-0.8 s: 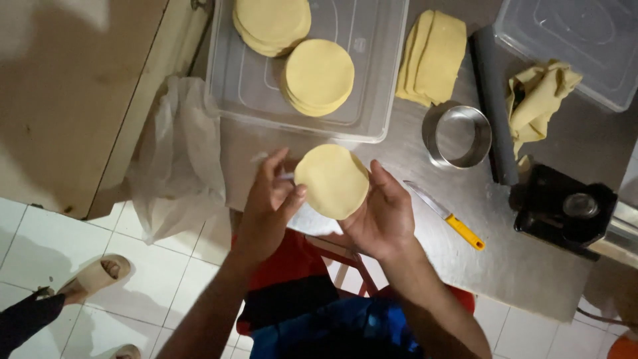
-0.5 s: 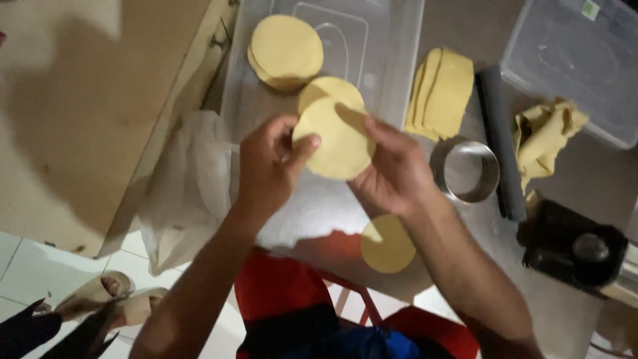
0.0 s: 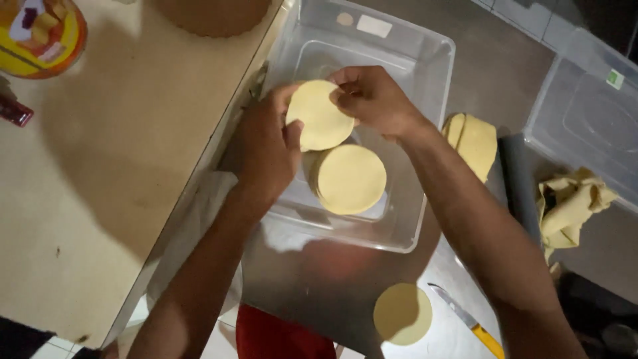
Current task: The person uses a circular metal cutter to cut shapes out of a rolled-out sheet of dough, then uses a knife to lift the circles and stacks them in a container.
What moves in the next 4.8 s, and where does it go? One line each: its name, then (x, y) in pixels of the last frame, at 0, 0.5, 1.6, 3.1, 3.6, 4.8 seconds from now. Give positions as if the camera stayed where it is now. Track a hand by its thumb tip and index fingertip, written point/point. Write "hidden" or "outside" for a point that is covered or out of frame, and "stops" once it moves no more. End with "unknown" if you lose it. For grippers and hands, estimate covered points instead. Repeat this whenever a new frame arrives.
round dough disc: (319, 115) (314, 112) (307, 108) stops
round dough disc: (403, 313) (403, 313) (403, 313) (403, 313) (407, 314) (415, 316)
yellow-handled knife: (471, 323) (471, 323) (471, 323) outside (500, 357) outside
left hand: (296, 122)/(297, 92) (293, 121)/(295, 91) (321, 161)/(305, 127) (406, 351)/(410, 341) (406, 348)/(407, 351) outside
right hand: (332, 95)/(324, 94) (324, 87)/(316, 80) (407, 132)/(404, 122) outside (497, 356)/(506, 350) (445, 324)/(424, 305)

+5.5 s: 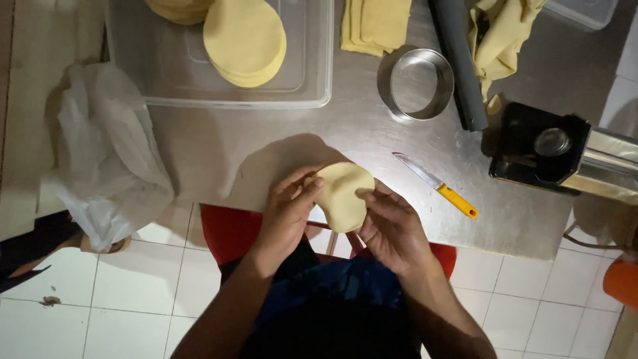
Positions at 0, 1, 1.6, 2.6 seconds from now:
round dough disc: (343, 194) (242, 29) (244, 32) (244, 34)
left hand: (323, 180)/(326, 168) (219, 51)/outside (224, 53)/outside (257, 73)/(221, 18)
right hand: (373, 195)/(357, 177) (276, 19)/outside (277, 14)/outside (260, 68)/(261, 16)

